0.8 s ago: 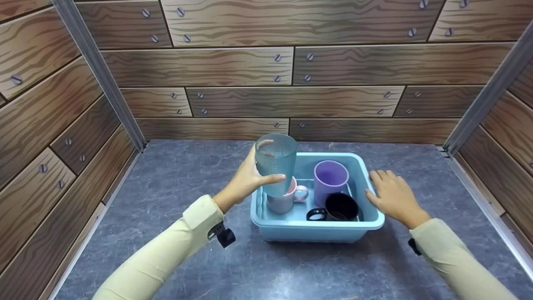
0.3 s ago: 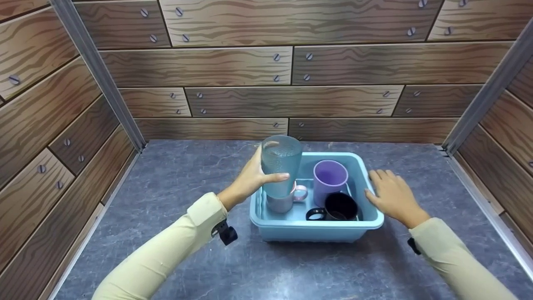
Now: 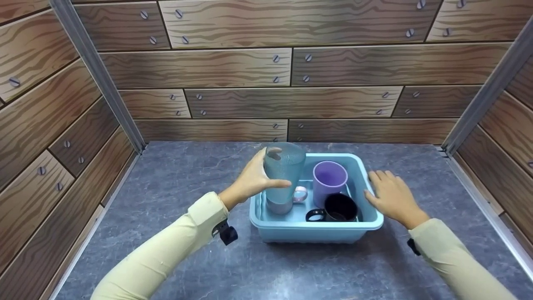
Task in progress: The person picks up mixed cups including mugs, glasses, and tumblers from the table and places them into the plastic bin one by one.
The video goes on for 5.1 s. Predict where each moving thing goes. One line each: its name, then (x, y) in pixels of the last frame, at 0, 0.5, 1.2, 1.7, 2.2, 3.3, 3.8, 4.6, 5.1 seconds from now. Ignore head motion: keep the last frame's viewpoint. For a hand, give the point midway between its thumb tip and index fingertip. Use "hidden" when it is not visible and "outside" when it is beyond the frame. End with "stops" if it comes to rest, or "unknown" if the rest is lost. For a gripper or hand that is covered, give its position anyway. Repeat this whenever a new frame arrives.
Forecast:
translucent teal tumbler: (283, 172) (287, 178) (291, 181) (294, 187) (288, 192) (293, 190) (291, 193) (289, 197) (287, 201)
left hand: (294, 170) (297, 176) (300, 173) (301, 179) (299, 186) (306, 183) (303, 187) (302, 192) (299, 199)

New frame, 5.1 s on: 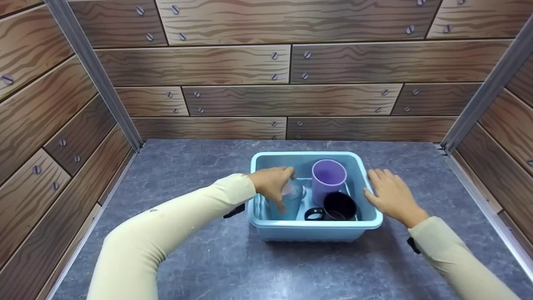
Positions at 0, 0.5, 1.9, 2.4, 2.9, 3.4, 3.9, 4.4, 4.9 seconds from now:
translucent teal tumbler: (286, 200) (284, 202) (280, 205) stops
left hand: (298, 197) (295, 202) (292, 203) (291, 204) (291, 205) (287, 206) (284, 206) stops

